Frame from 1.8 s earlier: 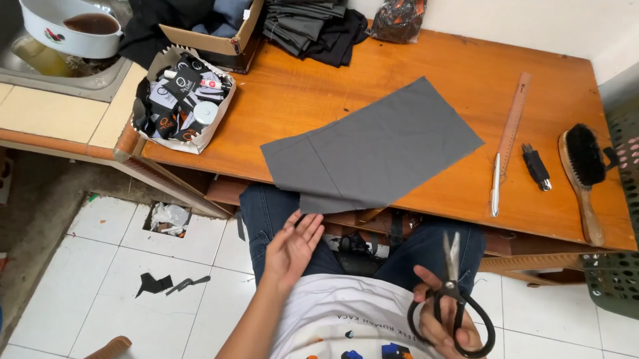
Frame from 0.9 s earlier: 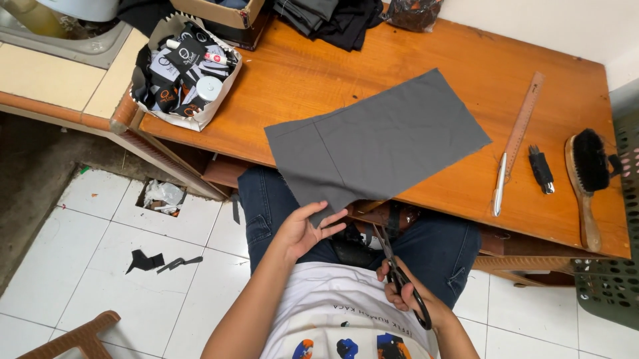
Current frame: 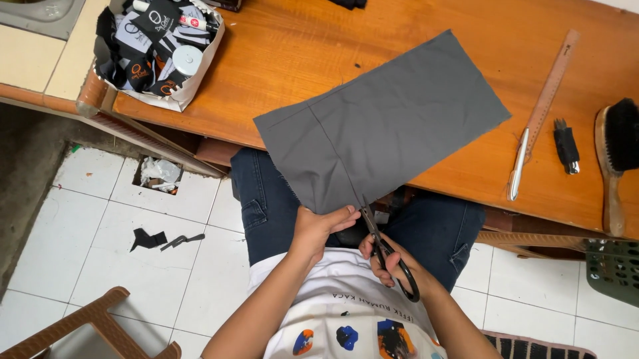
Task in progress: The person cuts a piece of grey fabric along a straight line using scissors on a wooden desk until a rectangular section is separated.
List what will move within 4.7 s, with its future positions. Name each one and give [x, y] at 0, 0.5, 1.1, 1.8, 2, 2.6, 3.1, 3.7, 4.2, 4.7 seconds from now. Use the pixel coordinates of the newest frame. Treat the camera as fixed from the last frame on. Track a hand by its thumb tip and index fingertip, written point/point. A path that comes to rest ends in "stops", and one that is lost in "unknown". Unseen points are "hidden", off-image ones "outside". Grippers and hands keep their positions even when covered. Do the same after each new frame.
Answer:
black-handled scissors: [378, 240] [377, 237] [379, 237] [376, 238] [378, 238] [374, 234] [372, 234] stops
left hand: [354, 208]/[348, 203] [354, 211]/[347, 203] [355, 212]/[347, 204] [353, 213]/[347, 207] [353, 214]/[347, 206] [356, 218]/[349, 208] stops
right hand: [399, 256]/[366, 257] [382, 242]/[364, 249] [381, 237]/[368, 250] [377, 239]/[367, 252] [383, 244]/[366, 252] [380, 235]/[361, 246] [373, 235]/[361, 248] [372, 236]/[362, 251] [376, 233]/[359, 245] [371, 230]/[358, 244]

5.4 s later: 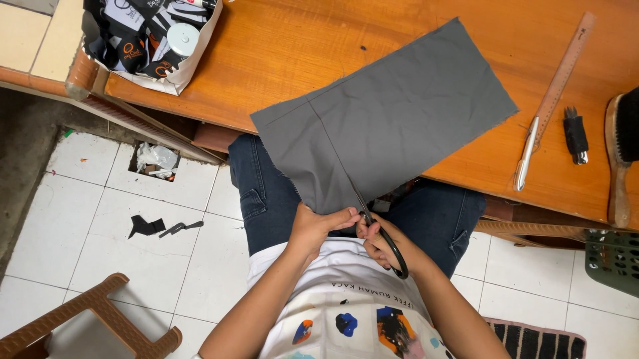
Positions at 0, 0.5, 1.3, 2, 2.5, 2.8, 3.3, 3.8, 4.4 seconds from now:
black-handled scissors: [370, 220] [369, 220] [369, 218] [366, 217] [367, 216] [365, 213] [363, 211] stops
left hand: [356, 213]/[350, 203] [355, 213]/[348, 203] [358, 219]/[351, 210] [355, 219]/[348, 211] [355, 224]/[348, 215] [353, 223]/[346, 215] [352, 223]/[346, 213] [353, 226]/[346, 216] [356, 228]/[349, 217]
right hand: [372, 222]/[363, 237] [371, 223]/[362, 237] [371, 218]/[359, 231] [369, 216]/[354, 231] [370, 219]/[353, 229] [371, 213]/[350, 226] [370, 213]/[351, 227] [367, 217]/[343, 221] [367, 207]/[342, 202]

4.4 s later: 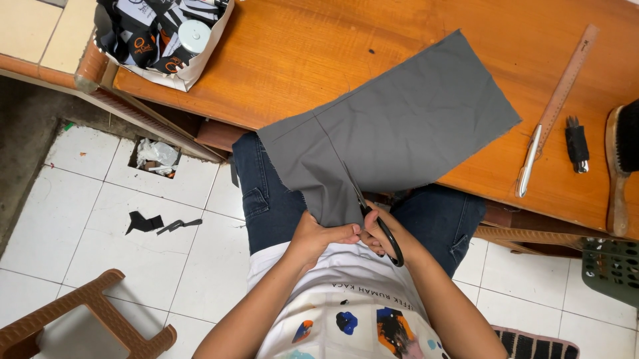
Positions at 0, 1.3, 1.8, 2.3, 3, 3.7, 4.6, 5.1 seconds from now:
left hand: [360, 229]/[354, 218] [359, 233]/[353, 222] [358, 232]/[353, 222] [358, 233]/[353, 222] [359, 234]/[353, 222] [358, 238]/[354, 227] [357, 238]/[350, 227] [356, 248]/[350, 238]
right hand: [372, 209]/[346, 203] [369, 203]/[343, 198] [367, 202]/[344, 198] [368, 205]/[347, 204] [364, 201]/[342, 197] [366, 203]/[339, 194] [362, 200]/[343, 200] [359, 202]/[337, 196]

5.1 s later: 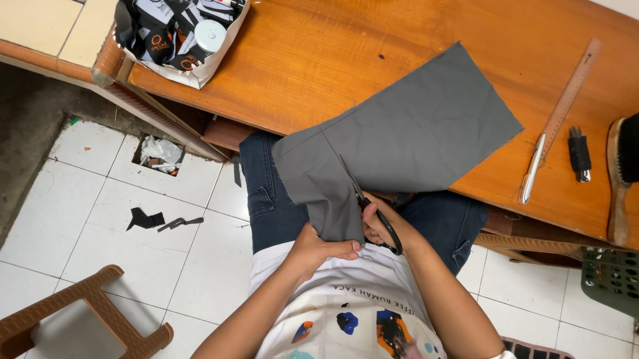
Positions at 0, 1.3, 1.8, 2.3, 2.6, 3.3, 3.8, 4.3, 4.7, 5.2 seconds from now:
grey fabric piece: [392, 136] [393, 137] [392, 137] [391, 137] [391, 138] [392, 137] [419, 121] [445, 118] [449, 116] [441, 124]
black-handled scissors: [365, 201] [365, 202] [364, 201] [363, 201] [362, 201] [430, 230] [484, 89] [533, 113] [439, 196] [421, 194]
left hand: [361, 248]/[356, 238] [359, 251]/[354, 240] [357, 252]/[353, 239] [357, 253]/[353, 239] [357, 253]/[353, 240] [346, 247]/[340, 234] [358, 216]/[350, 197] [343, 162]/[344, 150] [356, 155]/[356, 150] [370, 162]/[365, 155]
right hand: [366, 203]/[344, 197] [369, 204]/[341, 202] [369, 202]/[341, 201] [365, 201]/[344, 199] [364, 198]/[345, 197] [445, 249]/[409, 237] [468, 86]/[491, 98] [514, 112]/[527, 121] [443, 201]/[417, 205] [418, 195]/[401, 210]

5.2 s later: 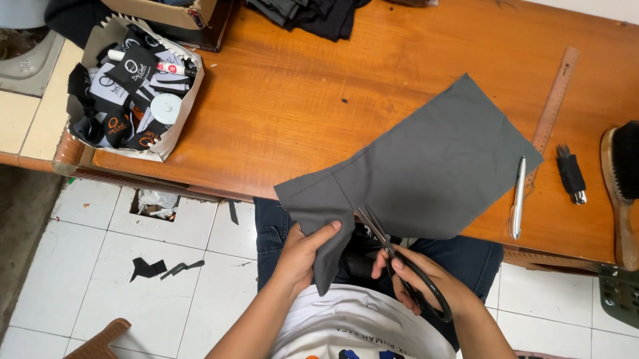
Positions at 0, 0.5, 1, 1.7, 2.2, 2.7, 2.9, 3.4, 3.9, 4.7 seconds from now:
black-handled scissors: [394, 254] [385, 258] [382, 258] [368, 236] [367, 236] [367, 235] [365, 235] [365, 233] stops
left hand: [339, 223]/[337, 210] [337, 223]/[337, 214] [331, 218]/[329, 208] [339, 223]/[331, 214] [338, 224]/[328, 211] [336, 222]/[327, 210] [335, 224]/[326, 211] [336, 227]/[329, 216] [334, 226]/[327, 216] [334, 231]/[327, 221]
right hand: [390, 259]/[377, 272] [386, 267]/[370, 274] [383, 264]/[371, 278] [370, 235]/[354, 252] [366, 232]/[354, 251] [369, 234]/[360, 253] [365, 232]/[356, 252] [360, 239]/[356, 245] [363, 224]/[354, 248] [358, 228]/[352, 255]

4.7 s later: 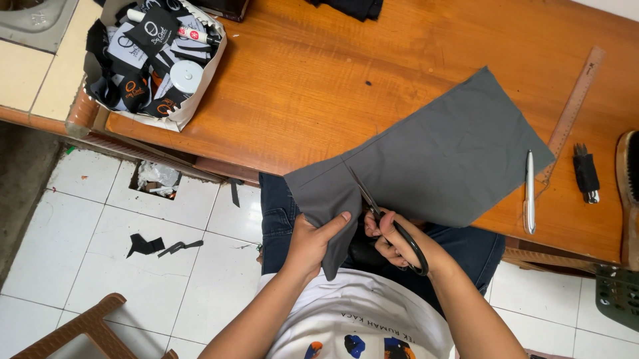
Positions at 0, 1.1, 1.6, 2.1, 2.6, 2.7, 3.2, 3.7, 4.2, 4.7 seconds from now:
left hand: [352, 213]/[342, 204] [350, 214]/[342, 206] [350, 214]/[341, 206] [348, 217]/[340, 208] [348, 218]/[339, 208] [348, 217]/[339, 207] [350, 222]/[341, 212] stops
right hand: [377, 210]/[368, 238] [378, 205]/[364, 229] [374, 199]/[365, 233] [374, 210]/[355, 234] [374, 203]/[365, 234] [374, 204]/[363, 235] [370, 208]/[359, 236] [373, 203]/[359, 233] [372, 204]/[360, 234] [369, 200]/[359, 231]

